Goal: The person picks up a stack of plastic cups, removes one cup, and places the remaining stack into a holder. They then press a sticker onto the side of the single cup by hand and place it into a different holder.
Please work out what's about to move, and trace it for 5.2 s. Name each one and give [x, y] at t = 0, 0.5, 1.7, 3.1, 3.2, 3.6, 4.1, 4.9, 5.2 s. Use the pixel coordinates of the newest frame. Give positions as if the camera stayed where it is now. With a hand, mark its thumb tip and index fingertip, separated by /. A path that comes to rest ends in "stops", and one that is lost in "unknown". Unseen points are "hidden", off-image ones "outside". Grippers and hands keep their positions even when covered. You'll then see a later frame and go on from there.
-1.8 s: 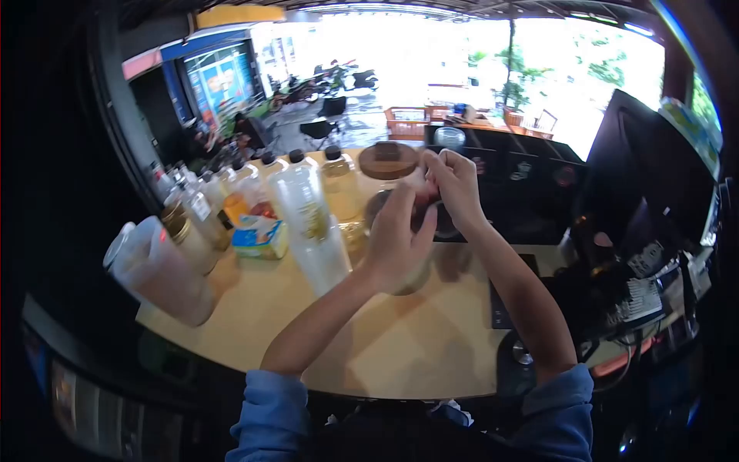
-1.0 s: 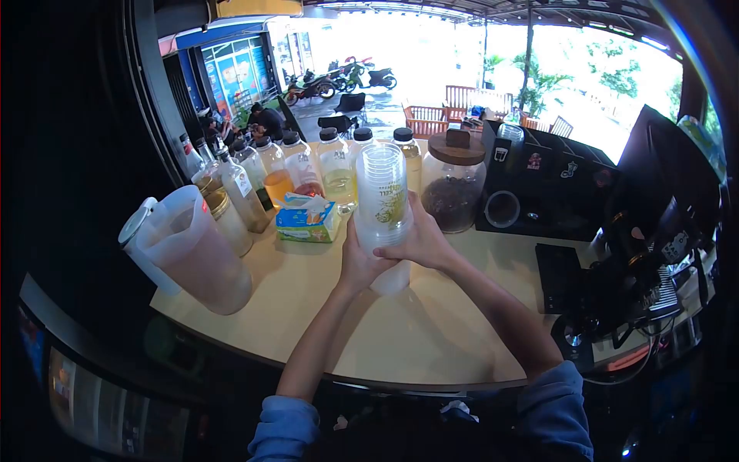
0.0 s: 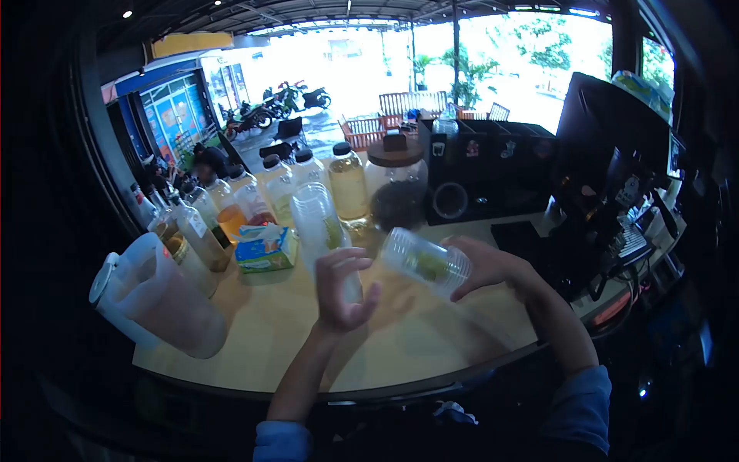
stack of clear plastic cups with yellow logo: [425, 262] [436, 285] [437, 279] [436, 282] [435, 282] [437, 279] [442, 278] [439, 276] [445, 275]
left hand: [380, 286]/[350, 247] [454, 311]/[437, 257] [464, 301]/[450, 254] [457, 298]/[446, 264] [458, 298]/[446, 262] [457, 299]/[445, 258] [450, 295]/[441, 262] [452, 298]/[434, 257] [448, 294]/[433, 258]
right hand: [453, 294]/[441, 242] [458, 308]/[454, 263] [464, 288]/[463, 284] [456, 291]/[452, 274] [449, 292]/[446, 278] [456, 287]/[453, 272] [471, 280]/[464, 254] [446, 291]/[447, 270] [467, 282]/[468, 262]

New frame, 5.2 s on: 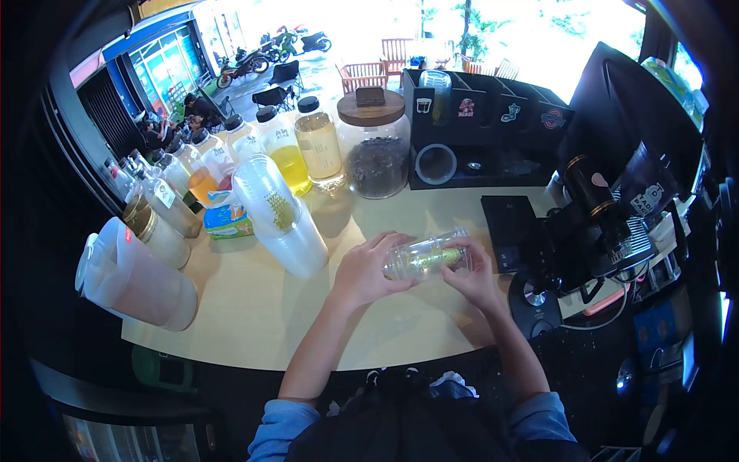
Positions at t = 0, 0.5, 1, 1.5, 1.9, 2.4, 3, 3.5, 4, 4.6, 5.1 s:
stack of clear plastic cups with yellow logo: [416, 259] [410, 262] [405, 261] [396, 267] [396, 269] [396, 261] [400, 247] [469, 113] [488, 60] [483, 80] [483, 88]
left hand: [416, 283]/[404, 239] [412, 282]/[407, 246] [387, 295]/[375, 240] [383, 295]/[373, 252] [391, 298]/[381, 256] [388, 291]/[369, 247] [391, 271]/[354, 229] [475, 112]/[415, 78] [492, 59]/[473, 23] [493, 94]/[478, 59] [492, 104]/[475, 75]
right hand: [441, 270]/[444, 246] [437, 270]/[431, 249] [422, 273]/[425, 251] [423, 270]/[421, 253] [419, 274]/[412, 255] [434, 255]/[426, 234] [423, 257]/[432, 218] [492, 146]/[508, 120] [507, 151]/[524, 112] [507, 161]/[516, 124] [505, 171]/[513, 133]

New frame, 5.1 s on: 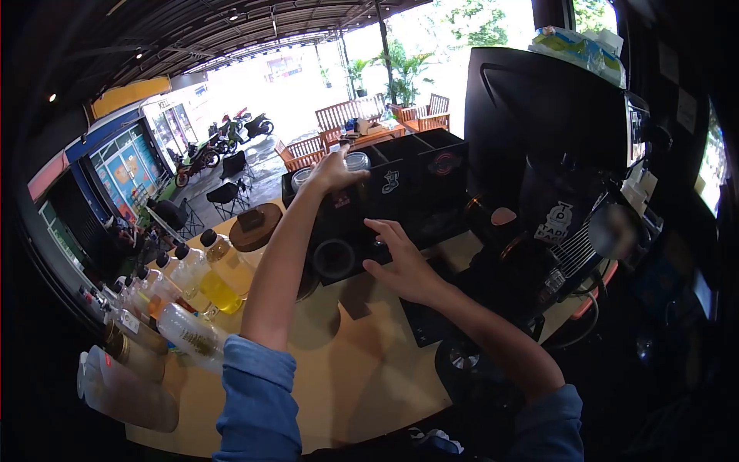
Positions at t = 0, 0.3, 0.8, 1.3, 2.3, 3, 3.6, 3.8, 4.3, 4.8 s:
stack of clear plastic cups with yellow logo: [185, 330] [185, 330] [185, 330] [184, 339] [221, 353] [288, 300] [310, 298] [313, 330] [314, 366] [317, 370]
left hand: [366, 181]/[349, 153] [316, 228]/[297, 198] [220, 378]/[177, 357] [233, 370]/[186, 348] [213, 350]/[181, 316] [269, 305]/[258, 278] [312, 320]/[283, 276] [315, 343]/[292, 305] [333, 389]/[317, 334] [335, 392]/[318, 338]
right hand: [368, 262]/[367, 219] [316, 291]/[325, 289] [220, 378]/[207, 311] [216, 379]/[200, 327] [277, 371]/[237, 300] [342, 316]/[339, 306] [364, 308]/[362, 296] [359, 333]/[358, 327] [345, 367]/[342, 362] [346, 370]/[344, 366]

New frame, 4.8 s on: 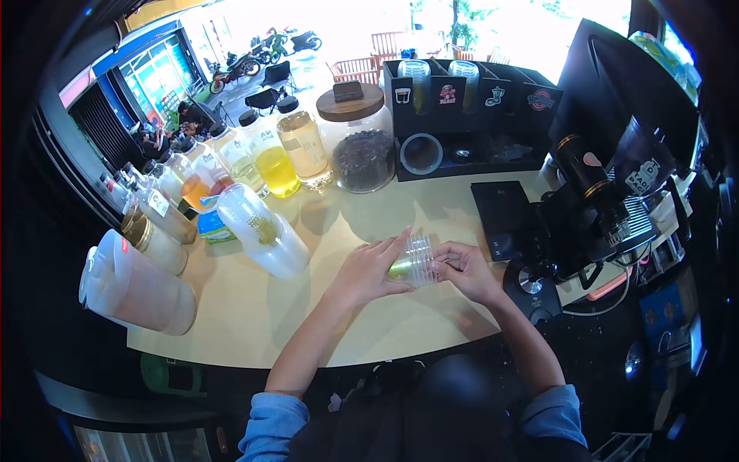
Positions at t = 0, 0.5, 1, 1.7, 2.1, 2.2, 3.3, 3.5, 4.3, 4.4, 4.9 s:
stack of clear plastic cups with yellow logo: [402, 261] [404, 262] [405, 260] [455, 134] [512, 31] [516, 43] [506, 76] stops
stack of clear plastic cups with yellow logo: [248, 218] [248, 218] [248, 218] [248, 218] [248, 218] [248, 218] [248, 218] [248, 218] [248, 218] [253, 228] [240, 242]
left hand: [409, 292]/[407, 227] [408, 293]/[402, 237] [410, 289]/[403, 234] [442, 140]/[396, 97] [514, 34]/outside [517, 42]/[497, 2] [520, 86]/[500, 62] [522, 78]/[506, 50] [275, 289]/[232, 252] [282, 283]/[239, 245] [285, 283]/[256, 244]
right hand: [433, 266]/[430, 262] [427, 270]/[426, 265] [425, 268]/[424, 264] [495, 163]/[492, 139] [520, 133]/[532, 104] [523, 140]/[535, 106] [518, 174]/[523, 133] [517, 177]/[519, 142] [272, 278]/[288, 218] [261, 272]/[276, 218] [252, 284]/[267, 234]

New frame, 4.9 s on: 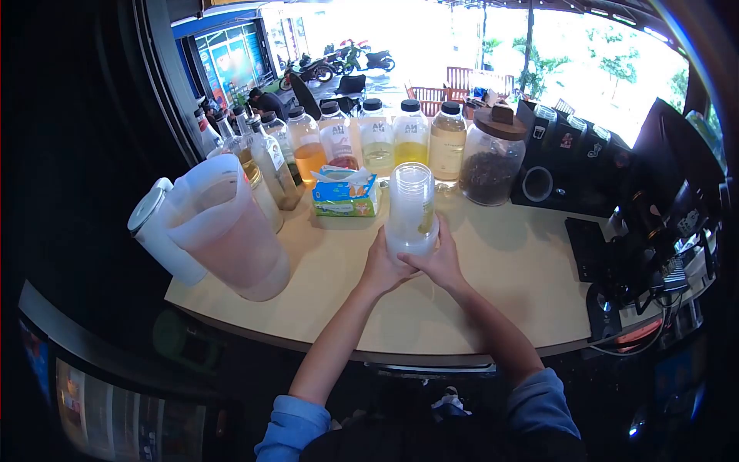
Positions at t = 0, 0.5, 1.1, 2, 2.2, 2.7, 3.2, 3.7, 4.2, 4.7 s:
stack of clear plastic cups with yellow logo: [412, 210] [408, 212] [444, 148] [518, 245] [530, 258] [571, 268] [573, 274] stops
left hand: [426, 264]/[400, 222] [423, 264]/[401, 221] [412, 247]/[376, 214] [497, 274]/[496, 224] [520, 290]/[508, 242] [568, 295]/[562, 254] stops
right hand: [400, 257]/[424, 214] [398, 256]/[422, 212] [444, 202]/[470, 156] [541, 274]/[552, 231] [545, 274]/[539, 267] [569, 280]/[560, 281] [569, 281]/[561, 285] [573, 283]/[569, 285] [579, 278]/[581, 281] [580, 279]/[578, 263]

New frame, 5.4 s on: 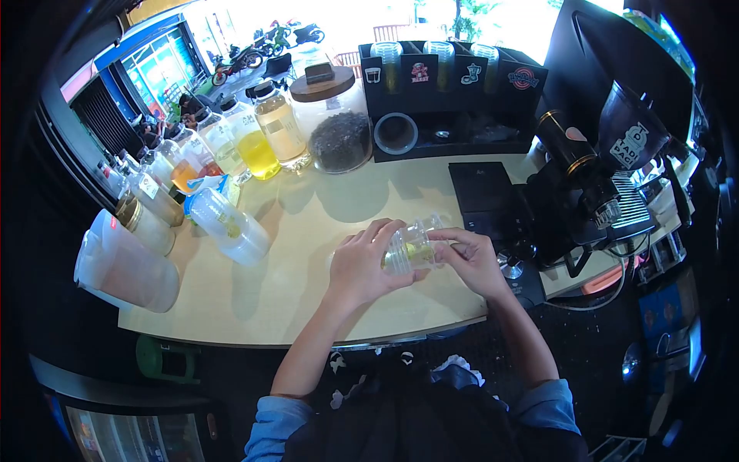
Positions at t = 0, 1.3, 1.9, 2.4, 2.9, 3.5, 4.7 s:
left hand: [419, 273]/[400, 229] [417, 275]/[403, 224] [408, 268]/[397, 231] [412, 271]/[400, 225] [400, 270]/[390, 226] [402, 269]/[390, 228] [412, 275]/[395, 225]
right hand: [438, 249]/[429, 234] [416, 258]/[413, 240] [437, 251]/[425, 223] [417, 264]/[410, 240] [432, 252]/[429, 230] [421, 255]/[413, 224] [413, 260]/[415, 243]

